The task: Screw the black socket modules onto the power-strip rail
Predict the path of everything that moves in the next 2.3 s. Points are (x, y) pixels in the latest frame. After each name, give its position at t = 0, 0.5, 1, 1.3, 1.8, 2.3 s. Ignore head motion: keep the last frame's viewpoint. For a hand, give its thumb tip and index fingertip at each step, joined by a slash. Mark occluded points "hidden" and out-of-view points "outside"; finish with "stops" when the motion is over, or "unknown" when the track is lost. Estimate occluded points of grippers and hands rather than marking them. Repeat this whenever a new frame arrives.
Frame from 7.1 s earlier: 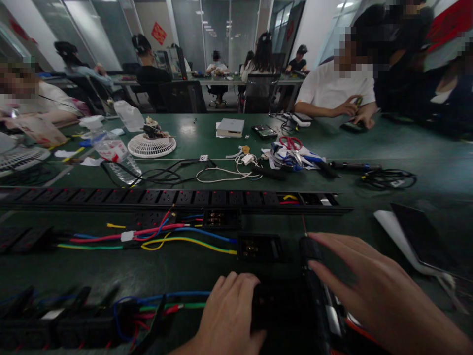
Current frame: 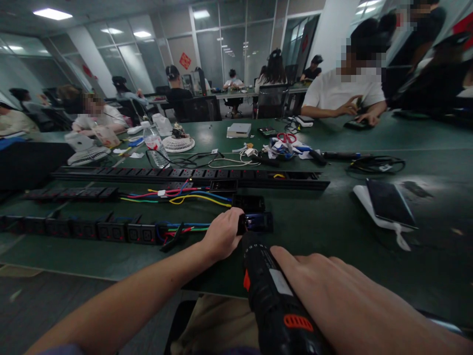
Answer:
right hand: (309, 327)/(270, 268) (296, 300)/(271, 266) (277, 292)/(268, 255) (285, 310)/(276, 270) (304, 319)/(278, 273) (294, 315)/(275, 270)

